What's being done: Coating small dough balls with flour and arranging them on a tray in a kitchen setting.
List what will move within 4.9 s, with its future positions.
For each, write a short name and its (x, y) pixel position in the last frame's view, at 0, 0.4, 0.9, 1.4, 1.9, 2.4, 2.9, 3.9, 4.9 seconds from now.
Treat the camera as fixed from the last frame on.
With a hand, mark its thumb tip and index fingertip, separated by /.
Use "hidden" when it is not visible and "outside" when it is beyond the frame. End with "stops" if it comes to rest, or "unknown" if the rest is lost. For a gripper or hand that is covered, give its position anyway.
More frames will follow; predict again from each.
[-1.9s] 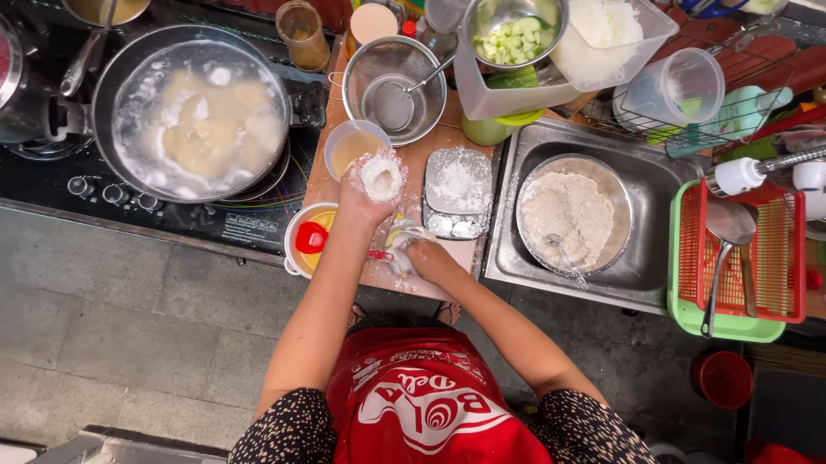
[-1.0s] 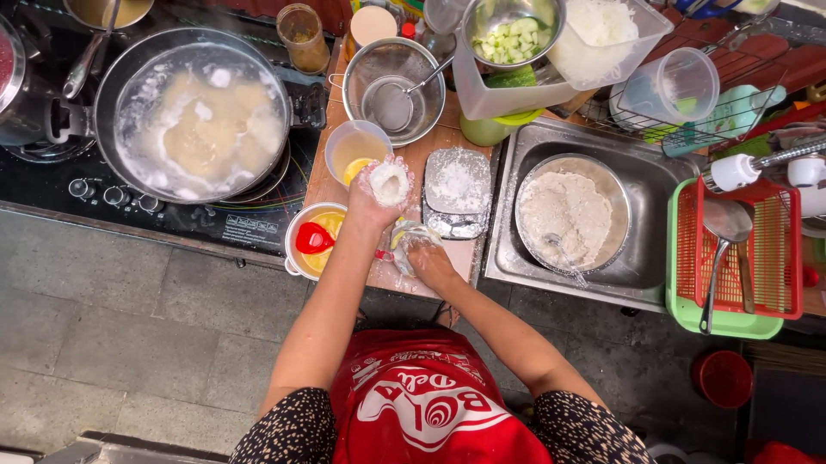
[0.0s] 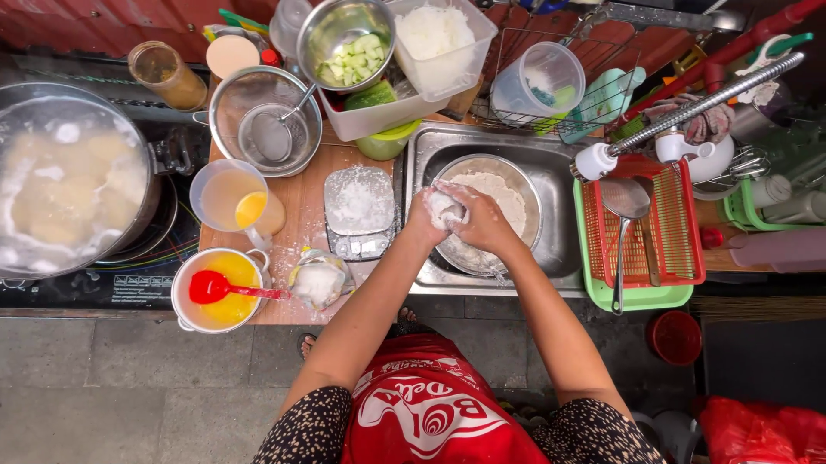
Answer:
white floured dough ball: (444, 209) (460, 200) (453, 209) (462, 202) (468, 204) (473, 205) (477, 204) (474, 207) (470, 206)
left hand: (437, 187)/(450, 184) (447, 179)/(460, 181) (444, 192)/(457, 195) (448, 186)/(464, 186) (449, 191)/(468, 190) (465, 194)/(483, 197) (465, 187)/(458, 179) (460, 193)/(464, 187) (443, 185)/(451, 187)
right hand: (446, 224)/(439, 190) (472, 215)/(462, 181) (467, 217)/(451, 196) (464, 211)/(462, 182) (465, 191)/(471, 179) (482, 187)/(482, 172) (484, 183)/(491, 169) (494, 185)/(490, 174) (487, 190)/(475, 174)

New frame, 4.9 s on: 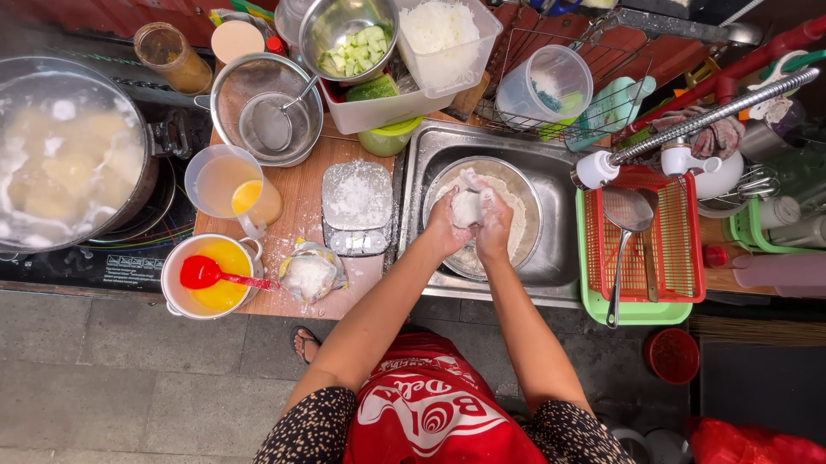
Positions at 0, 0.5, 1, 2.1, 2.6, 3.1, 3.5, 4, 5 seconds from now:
left hand: (441, 184)/(449, 187) (461, 191)/(465, 180) (451, 194)/(465, 200) (449, 192)/(470, 193) (444, 193)/(468, 194) (449, 186)/(463, 189) (449, 194)/(470, 199) (465, 179)/(467, 174) (427, 184)/(434, 180)
right hand: (483, 192)/(472, 175) (482, 190)/(480, 177) (461, 211)/(453, 190) (459, 209)/(457, 192) (466, 208)/(464, 185) (478, 191)/(467, 184) (508, 194)/(488, 184) (488, 199)/(471, 196) (497, 199)/(471, 197)

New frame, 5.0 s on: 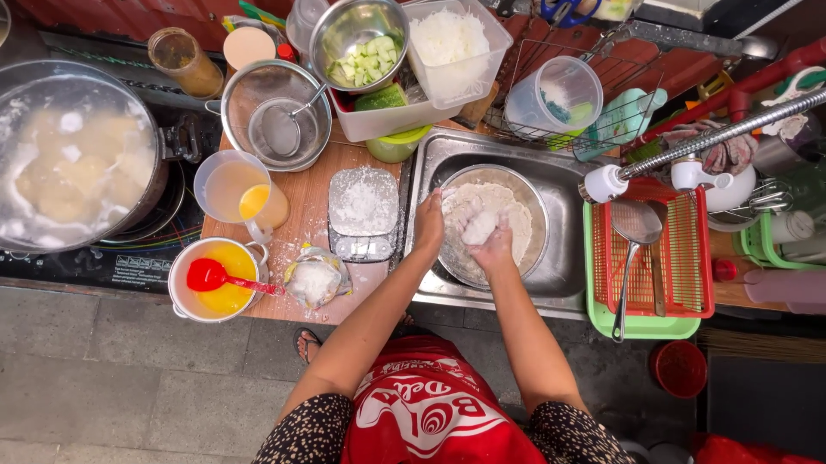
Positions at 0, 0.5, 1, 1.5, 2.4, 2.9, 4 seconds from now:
white floured dough ball: (480, 228) (465, 226) (413, 208) (325, 204) (270, 210) (319, 212) (467, 214)
left hand: (437, 195)/(443, 191) (442, 200)/(442, 193) (403, 184)/(411, 182) (302, 171)/(331, 151) (248, 179)/(269, 165) (302, 187)/(320, 176) (456, 193)/(449, 183)
right hand: (506, 210)/(479, 208) (507, 201)/(474, 204) (478, 213)/(480, 204) (357, 262)/(352, 250) (328, 278)/(334, 282) (349, 259)/(355, 245) (443, 213)/(446, 190)

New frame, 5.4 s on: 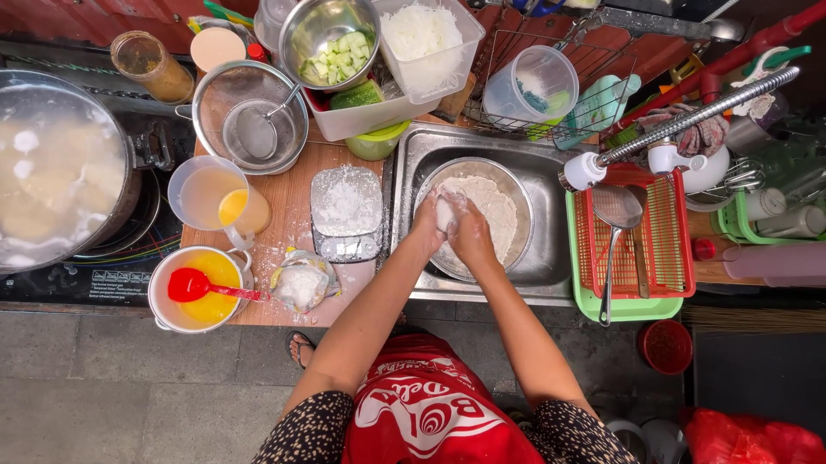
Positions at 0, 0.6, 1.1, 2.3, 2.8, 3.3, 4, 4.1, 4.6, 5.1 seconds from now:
white floured dough ball: (445, 214) (441, 219) (453, 210) (440, 224) (436, 223) (423, 233) (373, 238) (352, 238) (273, 233) (281, 233)
left hand: (436, 193)/(450, 199) (436, 202)/(449, 206) (439, 197)/(443, 192) (438, 202)/(446, 210) (432, 204)/(446, 204) (422, 211)/(428, 216) (366, 220)/(377, 219) (345, 215)/(357, 213) (258, 209)/(270, 202) (265, 210)/(280, 203)
right hand: (453, 226)/(446, 198) (451, 233)/(445, 211) (460, 218)/(456, 188) (453, 233)/(448, 223) (442, 234)/(437, 212) (428, 238)/(428, 229) (424, 222)/(418, 215) (443, 218)/(434, 210) (321, 286)/(320, 276) (322, 273)/(325, 278)

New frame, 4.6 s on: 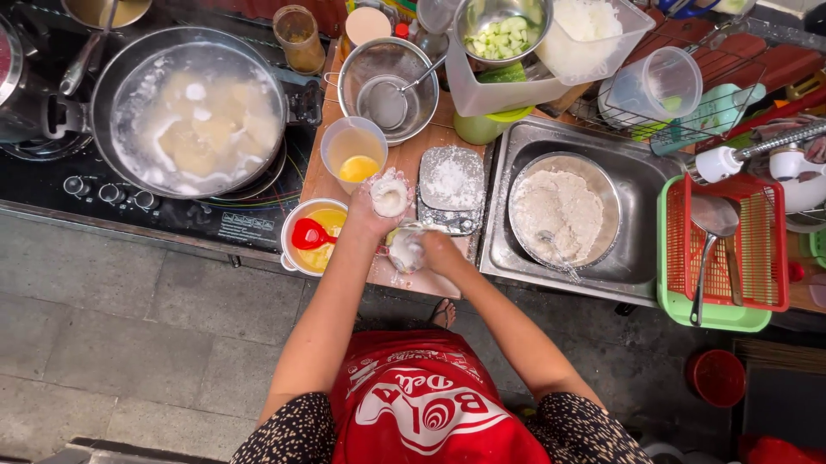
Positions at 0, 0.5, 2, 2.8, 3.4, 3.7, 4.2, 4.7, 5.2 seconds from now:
white floured dough ball: (388, 197) (393, 199) (560, 185) (541, 199) (541, 200) (533, 203) (529, 208) (540, 200) (538, 203)
left hand: (379, 174)/(391, 168) (383, 175)/(397, 171) (544, 162)/(562, 168) (534, 180)/(541, 187) (531, 181)/(546, 187) (529, 184)/(538, 191) (521, 193)/(533, 196) (535, 182)/(546, 187) (526, 187)/(542, 191)
right hand: (418, 254)/(416, 245) (407, 246)/(408, 251) (571, 193)/(575, 165) (559, 208)/(549, 185) (560, 210)/(552, 182) (550, 211)/(540, 188) (548, 210)/(541, 204) (554, 207)/(549, 179) (560, 209)/(549, 185)

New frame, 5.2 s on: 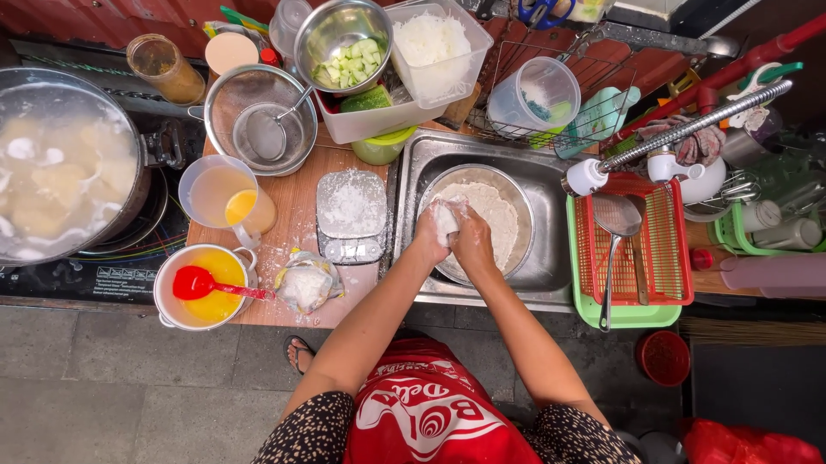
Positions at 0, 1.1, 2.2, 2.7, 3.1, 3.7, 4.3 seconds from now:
right hand: (460, 231)/(445, 207) (453, 238)/(444, 217) (452, 236)/(447, 221) (454, 234)/(452, 229) (455, 235)/(449, 229) (457, 233)/(453, 208) (454, 235)/(447, 226)

